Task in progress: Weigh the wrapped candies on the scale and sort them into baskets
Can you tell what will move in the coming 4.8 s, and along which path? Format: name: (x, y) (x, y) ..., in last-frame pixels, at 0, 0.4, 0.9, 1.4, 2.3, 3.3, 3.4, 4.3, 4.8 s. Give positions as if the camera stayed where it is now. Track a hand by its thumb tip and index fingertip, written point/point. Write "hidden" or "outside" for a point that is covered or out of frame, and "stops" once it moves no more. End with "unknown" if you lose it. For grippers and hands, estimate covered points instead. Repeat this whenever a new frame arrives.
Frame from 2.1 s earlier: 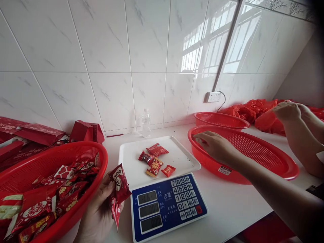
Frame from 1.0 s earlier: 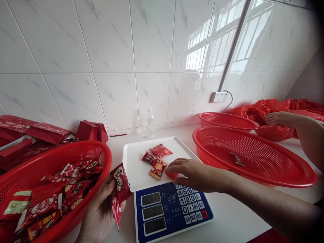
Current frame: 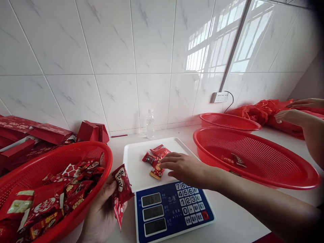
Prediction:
red candy with black label: (150, 159) (150, 159) (150, 159) (150, 159) (150, 159) (218, 138) hidden hidden hidden
dark red packet with cream oval label: (122, 184) (123, 183) (126, 185) (124, 185) (127, 186) (133, 189) (134, 190) (152, 182) hidden
red packet with white dots: (119, 211) (119, 210) (122, 213) (120, 209) (122, 212) (126, 214) (128, 216) (142, 223) (144, 227)
small red and gold candy: hidden hidden hidden hidden hidden hidden hidden (138, 187) (144, 190)
left hand: (119, 183)/(115, 172) (120, 182)/(115, 171) (121, 186)/(116, 174) (122, 182)/(118, 168) (125, 185)/(122, 171) (128, 187)/(129, 175) (131, 186)/(130, 176) (136, 188)/(146, 197) (142, 193)/(146, 202)
right hand: (168, 175)/(157, 169) (174, 167)/(160, 167) (212, 140)/(204, 137) (165, 153)/(157, 152) (183, 149)/(179, 141) (220, 138)/(213, 137) (211, 142)/(206, 138) (146, 172)/(149, 179) (153, 164)/(150, 158)

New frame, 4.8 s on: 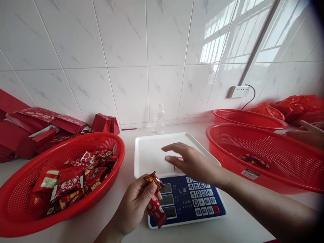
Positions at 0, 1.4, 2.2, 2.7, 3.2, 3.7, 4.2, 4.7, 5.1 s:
dark red packet with cream oval label: hidden (176, 161) (177, 156) (178, 154) stops
red packet with white dots: (157, 211) (158, 194) (165, 152) stops
small red and gold candy: (154, 180) (165, 144) stops
red candy with black and white label: hidden hidden hidden hidden hidden hidden hidden (208, 188) (197, 168)
left hand: (156, 181)/(159, 190) (159, 188)/(159, 173) (150, 184)/(151, 172) (107, 157)/(109, 152) (108, 168)/(105, 169) (101, 171)/(96, 173) (71, 187)/(53, 185) (194, 182)/(190, 183) (186, 166)/(187, 162)
right hand: (165, 155)/(161, 149) (179, 161)/(170, 158) (175, 161)/(167, 157) (192, 179)/(183, 176) unknown

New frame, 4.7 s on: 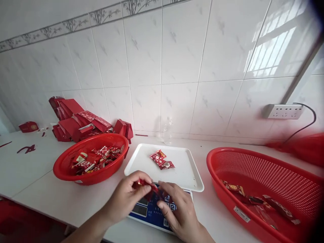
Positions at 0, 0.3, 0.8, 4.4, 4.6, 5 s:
red candy with black and white label: (158, 191) (161, 175) (168, 169) (167, 160) stops
left hand: (150, 183)/(149, 184) (154, 172)/(158, 171) (148, 167)/(152, 168) (161, 163)/(165, 164) (163, 159)/(166, 160) (151, 166)/(155, 166)
right hand: (163, 200)/(159, 186) (167, 180)/(164, 171) (168, 181)/(167, 180) unknown

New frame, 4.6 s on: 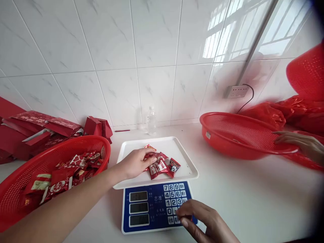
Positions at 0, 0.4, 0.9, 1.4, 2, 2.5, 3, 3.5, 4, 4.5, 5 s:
dark red packet with cream oval label: (163, 157) (163, 157) (163, 157) (163, 157) (163, 157) (163, 157) (163, 157) (163, 155) (181, 155) (203, 152) hidden
red packet with white dots: (148, 154) (148, 154) (148, 154) (148, 154) (148, 154) (148, 154) (148, 154) (148, 154) (172, 146) (175, 151) (171, 148)
red candy with black and white label: (173, 167) (173, 167) (173, 167) (173, 167) (173, 167) (167, 163) (186, 156) (200, 152) stops
red packet with yellow label: hidden (140, 170) (135, 164) (138, 163) stops
red packet with gold lettering: hidden hidden hidden (135, 199) (140, 207) (140, 207) (140, 206) (141, 206) (141, 206) (142, 205) (143, 203)
left hand: (157, 158)/(160, 156) (145, 169)/(149, 167) (143, 164)/(146, 164) (141, 197)/(144, 188) (144, 202)/(148, 193) (143, 202)/(147, 193) (144, 202)/(148, 192) (143, 200)/(147, 191) stops

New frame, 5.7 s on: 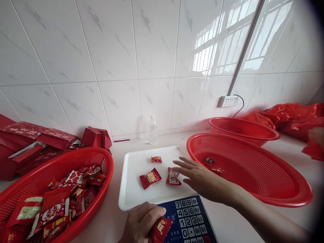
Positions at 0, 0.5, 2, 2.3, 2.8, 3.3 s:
red packet with white label: (174, 177) (191, 157) hidden hidden hidden hidden
red packet with yellow label: (150, 178) (150, 178) (150, 178) (156, 174) (184, 174) (228, 173)
red packet with gold lettering: (160, 229) (164, 230) (162, 230) (162, 228) (157, 202) (160, 211)
left hand: (165, 224)/(166, 212) (165, 222)/(167, 213) (163, 224)/(165, 211) (160, 221)/(162, 210) (157, 209)/(159, 208) (164, 220)/(158, 232)
right hand: (186, 177)/(171, 169) (195, 160)/(188, 156) (161, 181)/(152, 168) (162, 175)/(155, 171) (190, 170)/(186, 165) (155, 207)/(171, 216)

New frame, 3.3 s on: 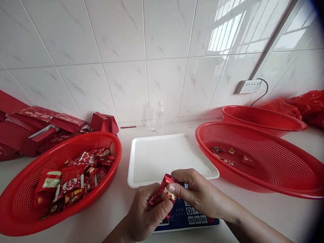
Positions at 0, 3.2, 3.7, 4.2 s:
red packet with gold lettering: (165, 190) (173, 153) stops
bunch of red and white packets: hidden hidden (68, 175) (145, 161)

